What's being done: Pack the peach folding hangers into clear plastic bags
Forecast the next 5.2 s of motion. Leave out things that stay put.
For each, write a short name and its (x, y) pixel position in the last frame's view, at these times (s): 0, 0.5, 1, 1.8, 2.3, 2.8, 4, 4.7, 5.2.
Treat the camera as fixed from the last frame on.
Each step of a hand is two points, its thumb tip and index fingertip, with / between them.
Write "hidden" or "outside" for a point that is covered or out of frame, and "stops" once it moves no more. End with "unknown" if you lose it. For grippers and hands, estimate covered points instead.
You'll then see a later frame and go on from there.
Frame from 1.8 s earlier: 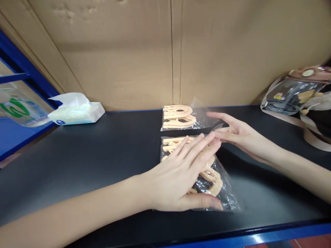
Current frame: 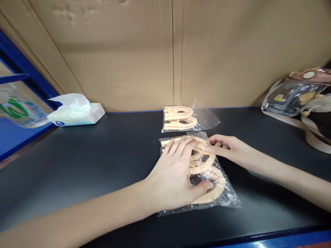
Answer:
clear bag of peach folding hangers: (197, 170) (207, 175) (255, 91) (211, 111) (193, 114) (179, 115) stops
left hand: (213, 187)/(202, 146) (228, 198)/(207, 146) (168, 120)/(168, 112) (178, 118)/(179, 109) (173, 116)/(173, 111) (168, 109)/(168, 106) (184, 157)/(181, 134) (183, 164)/(179, 141) (182, 163)/(178, 141)
right hand: (203, 148)/(205, 150) (201, 156)/(193, 141) (252, 81)/(245, 91) (207, 103)/(202, 102) (192, 106)/(190, 105) unknown

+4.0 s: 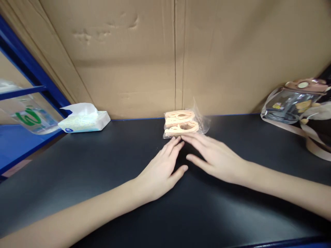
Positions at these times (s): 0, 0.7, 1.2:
left hand: (187, 165)/(184, 142) (186, 171)/(182, 149) (186, 170)/(181, 148)

